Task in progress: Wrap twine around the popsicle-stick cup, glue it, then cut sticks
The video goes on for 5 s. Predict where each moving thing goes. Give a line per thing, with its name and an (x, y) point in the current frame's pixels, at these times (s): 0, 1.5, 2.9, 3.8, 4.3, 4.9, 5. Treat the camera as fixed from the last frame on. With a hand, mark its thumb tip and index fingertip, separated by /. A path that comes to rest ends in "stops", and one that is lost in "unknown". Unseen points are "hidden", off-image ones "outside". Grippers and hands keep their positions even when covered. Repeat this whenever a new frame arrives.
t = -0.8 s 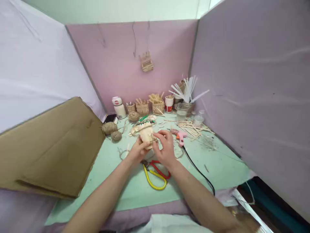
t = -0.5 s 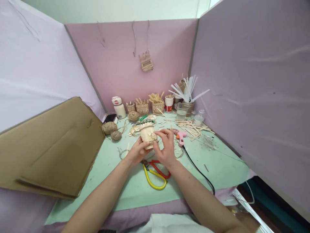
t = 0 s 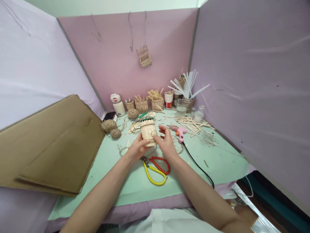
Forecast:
popsicle-stick cup with twine: (149, 133) (147, 135) (145, 126) (154, 127) (153, 127) (137, 126) (134, 128)
left hand: (150, 140)/(150, 130) (144, 135)/(151, 134) (145, 137)/(140, 124) (143, 138)/(134, 126) (127, 129)/(127, 126) (141, 135)/(135, 124) (140, 134)/(134, 125)
right hand: (154, 135)/(159, 127) (152, 137)/(154, 131) (151, 137)/(150, 132) (152, 137)/(153, 130) (149, 138)/(158, 125) (136, 139)/(144, 122) (137, 142)/(142, 124)

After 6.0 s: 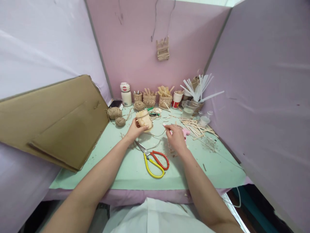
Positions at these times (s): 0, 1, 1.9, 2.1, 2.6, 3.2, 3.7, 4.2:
popsicle-stick cup with twine: (144, 120) (141, 123) (142, 131) (138, 129) (137, 117) (138, 117) (142, 119) (144, 121)
left hand: (149, 126)/(142, 117) (136, 122)/(147, 124) (133, 133)/(147, 129) (130, 131)/(144, 127) (136, 122)/(139, 117) (140, 121)/(141, 117) (148, 127)/(146, 118) unknown
right hand: (167, 130)/(162, 129) (154, 126)/(153, 125) (173, 120)/(173, 120) (178, 119)/(177, 118) (178, 117)/(178, 118) (141, 133)/(141, 134) (149, 124)/(148, 124) (150, 125)/(150, 124)

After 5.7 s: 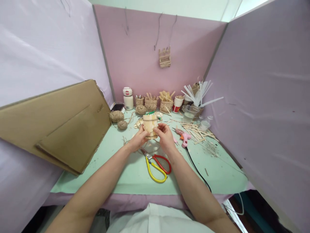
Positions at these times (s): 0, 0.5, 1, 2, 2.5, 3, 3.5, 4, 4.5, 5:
popsicle-stick cup with twine: (151, 126) (151, 127) (149, 125) (127, 113) (127, 119) (119, 116) (116, 111) (134, 116) (139, 118) (142, 119)
pink hot glue gun: (185, 136) (185, 136) (185, 136) (185, 136) (185, 136) (185, 136) (185, 136) (184, 136) (182, 127) (176, 132)
left hand: (150, 133)/(150, 121) (153, 133)/(152, 124) (145, 130)/(153, 126) (124, 116)/(133, 110) (122, 124)/(135, 115) (111, 122)/(127, 110) (111, 116)/(122, 108) (133, 122)/(137, 114) (138, 125)/(142, 117) (142, 130)/(145, 118)
right hand: (155, 128)/(159, 125) (155, 128)/(160, 125) (175, 126)/(177, 124) (163, 156)/(163, 153) (163, 158)/(162, 153) (173, 148)/(173, 145) (175, 146)/(176, 147) (181, 138)/(184, 145) (178, 136)/(179, 132) (169, 137)/(165, 135)

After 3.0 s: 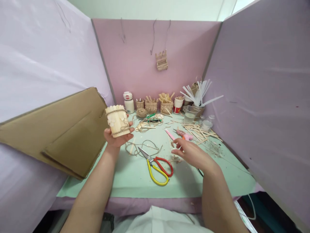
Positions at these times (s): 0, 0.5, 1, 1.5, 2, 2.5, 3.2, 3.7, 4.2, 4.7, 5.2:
popsicle-stick cup with twine: (118, 121) (116, 116) (134, 119) (138, 121) (141, 123) (142, 124) stops
pink hot glue gun: (187, 137) (187, 137) (185, 137) (181, 128) (174, 133) (167, 137) stops
left hand: (111, 127)/(126, 115) (111, 121)/(121, 113) (133, 126)/(136, 118) (138, 129)/(141, 120) (141, 133)/(145, 121) (144, 135)/(147, 123) stops
right hand: (173, 150)/(174, 147) (175, 148)/(176, 148) (182, 139)/(186, 146) (178, 137)/(179, 134) (167, 139)/(164, 137) (160, 144)/(158, 144) (159, 144)/(159, 147) (159, 144)/(159, 147) (159, 144)/(159, 147) (160, 144)/(160, 149) (159, 145)/(159, 147)

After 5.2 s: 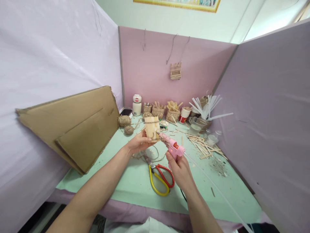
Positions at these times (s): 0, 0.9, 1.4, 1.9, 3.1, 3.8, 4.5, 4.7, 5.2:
popsicle-stick cup with twine: (153, 129) (152, 129) (152, 129) (153, 128) (157, 131) (157, 131) (156, 133) (156, 134) (160, 141)
pink hot glue gun: (174, 146) (173, 147) (180, 145) hidden (192, 149) stops
left hand: (153, 141)/(156, 129) (153, 141)/(156, 129) (153, 140)/(155, 128) (153, 140)/(156, 128) (161, 143)/(158, 130) (161, 143)/(157, 130) (161, 145)/(161, 133) (160, 145)/(162, 134) (161, 153)/(167, 141)
right hand: (167, 152)/(165, 154) (167, 152)/(165, 157) (174, 150)/(171, 153) unknown

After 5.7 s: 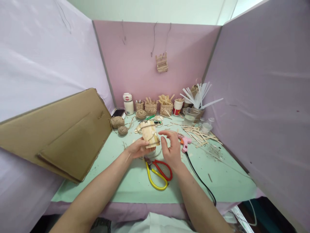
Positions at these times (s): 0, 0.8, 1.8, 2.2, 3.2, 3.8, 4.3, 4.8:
left hand: (150, 143)/(156, 136) (148, 135)/(154, 135) (151, 135)/(155, 131) (151, 133)/(150, 128) (152, 135)/(148, 127) (153, 135)/(148, 128) (155, 138)/(149, 128) (152, 135)/(148, 129)
right hand: (164, 137)/(161, 133) (160, 142)/(155, 137) (157, 141)/(155, 139) (158, 140)/(155, 141) (160, 135)/(159, 135) (159, 134)/(159, 137) (160, 135)/(161, 140) (158, 137)/(159, 141)

